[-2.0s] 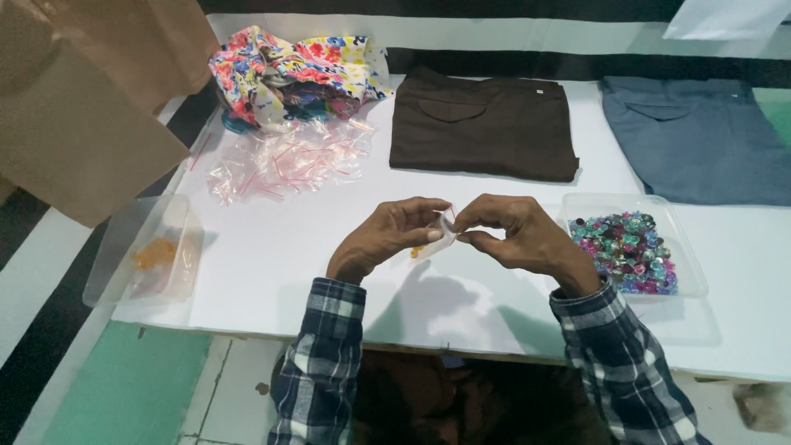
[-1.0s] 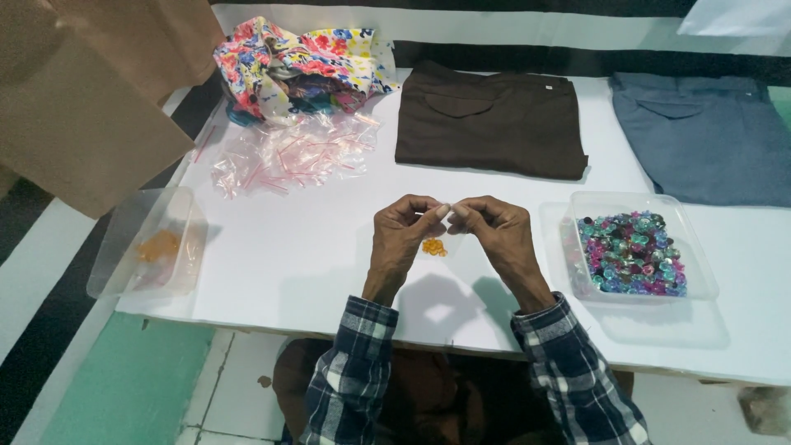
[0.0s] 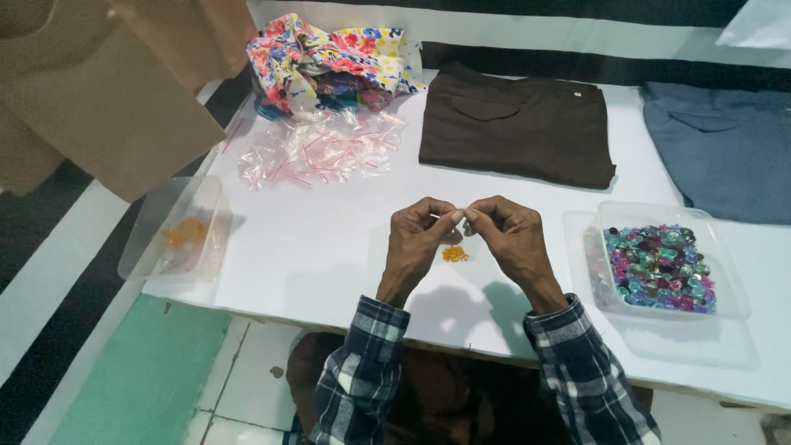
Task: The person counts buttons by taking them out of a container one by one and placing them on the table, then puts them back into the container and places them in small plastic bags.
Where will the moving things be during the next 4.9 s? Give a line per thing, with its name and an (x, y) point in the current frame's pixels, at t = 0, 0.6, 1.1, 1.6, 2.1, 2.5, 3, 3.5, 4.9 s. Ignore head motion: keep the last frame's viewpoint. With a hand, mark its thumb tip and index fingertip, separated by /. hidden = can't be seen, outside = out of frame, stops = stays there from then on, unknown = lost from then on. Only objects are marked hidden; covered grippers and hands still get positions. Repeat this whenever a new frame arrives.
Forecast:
small clear zip bag of orange buttons: (457, 237) (320, 222) (179, 240) (155, 248) (170, 241) (171, 238) (180, 235) (182, 232) (189, 243)
left hand: (464, 213)/(460, 213) (307, 210)/(309, 214) (184, 262)/(170, 265) (144, 269)/(146, 254) (170, 259)/(165, 245) (169, 249)/(167, 240) (193, 254)/(182, 250) (170, 235)/(168, 251) (273, 230)/(281, 218)
right hand: (466, 213)/(462, 214) (353, 227)/(356, 218) (215, 215)/(224, 208) (189, 222)/(168, 215) (205, 226)/(187, 223) (200, 226)/(191, 225) (201, 227)/(188, 218) (208, 228)/(194, 220) (299, 209)/(293, 186)

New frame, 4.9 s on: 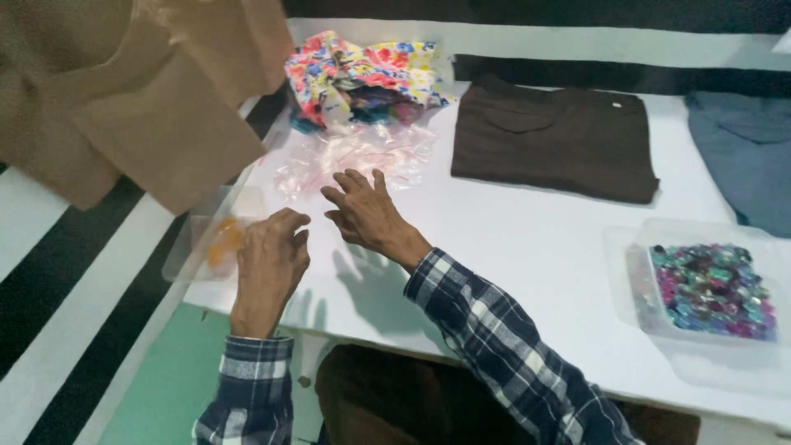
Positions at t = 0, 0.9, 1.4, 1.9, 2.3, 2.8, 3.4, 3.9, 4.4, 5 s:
left hand: (303, 235)/(311, 224) (666, 257)/(697, 256) (647, 254)/(672, 252) (651, 252)/(673, 246) (644, 245)/(661, 245) (663, 242)/(658, 244) (664, 227)/(666, 225) (656, 230)/(664, 230) (653, 227)/(664, 228) (642, 237)/(659, 237)
right hand: (327, 215)/(322, 193) (747, 260)/(714, 257) (685, 278)/(677, 268) (724, 265)/(693, 254) (678, 265)/(673, 262) (699, 255)/(702, 256) (669, 262)/(662, 258) (676, 256)/(683, 246) (696, 255)/(688, 256) (692, 246)/(689, 243)

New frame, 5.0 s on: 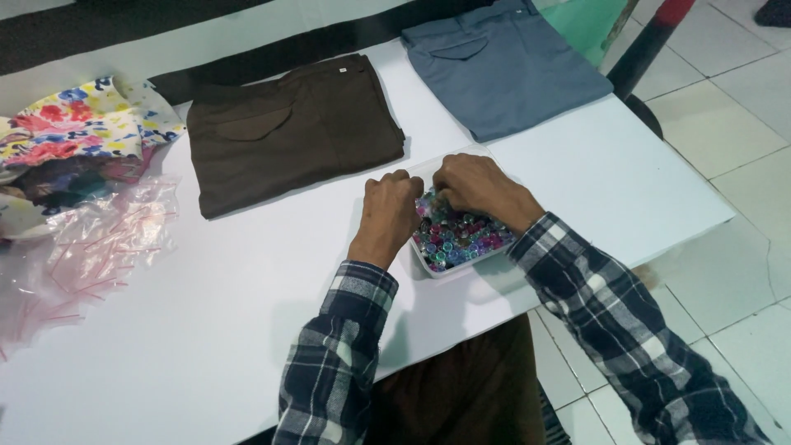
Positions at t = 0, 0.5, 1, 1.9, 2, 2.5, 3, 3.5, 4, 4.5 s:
small orange button: hidden hidden hidden hidden (423, 186) (289, 248) stops
small orange button: hidden hidden hidden hidden hidden (312, 242) (298, 256) (301, 252) stops
left hand: (403, 205)/(417, 197) (408, 204)/(422, 194) (410, 205)/(420, 188) (425, 197)/(425, 185) (423, 195)/(420, 183) (297, 250)/(287, 245) (291, 263)/(278, 254) (344, 231)/(337, 225) (432, 217)/(426, 217) (424, 203)/(425, 206)
right hand: (444, 191)/(443, 188) (433, 188)/(432, 194) (442, 191)/(442, 187) (441, 187)/(426, 184) (438, 187)/(423, 176) (311, 240)/(306, 231) (296, 257)/(295, 247) (439, 204)/(428, 197) (468, 194)/(461, 198) (459, 185)/(447, 187)

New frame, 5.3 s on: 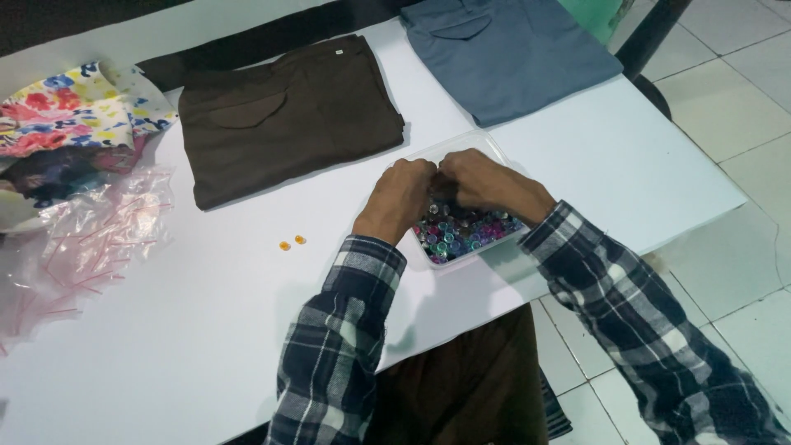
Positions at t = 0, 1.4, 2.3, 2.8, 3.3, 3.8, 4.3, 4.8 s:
small orange button: hidden (320, 241) (289, 241) stops
small orange button: hidden (371, 246) (292, 240) (295, 236) stops
left hand: (419, 189)/(430, 180) (322, 246)/(314, 239) (293, 257)/(281, 246) (322, 238)/(312, 230) (421, 219)/(423, 216) (422, 215)/(422, 209) (419, 205)/(430, 203) (417, 209)/(430, 204)
right hand: (457, 186)/(450, 185) (373, 254)/(364, 236) (301, 253)/(296, 235) (399, 205)/(386, 196) (455, 209)/(449, 204) (459, 189)/(434, 194) (479, 191)/(459, 199) (485, 186)/(468, 197)

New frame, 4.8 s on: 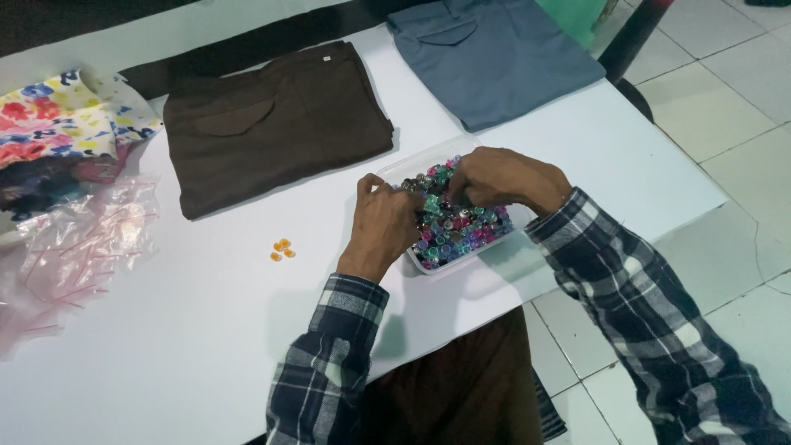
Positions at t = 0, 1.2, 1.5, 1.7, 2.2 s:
left hand: (406, 217)/(420, 212) (407, 223)/(409, 228) (409, 227)/(410, 230) (407, 224)/(414, 222) (397, 203)/(413, 200)
right hand: (474, 193)/(457, 204) (464, 206)/(458, 202) (452, 185)/(433, 194) (464, 178)/(440, 189) (413, 201)/(406, 196)

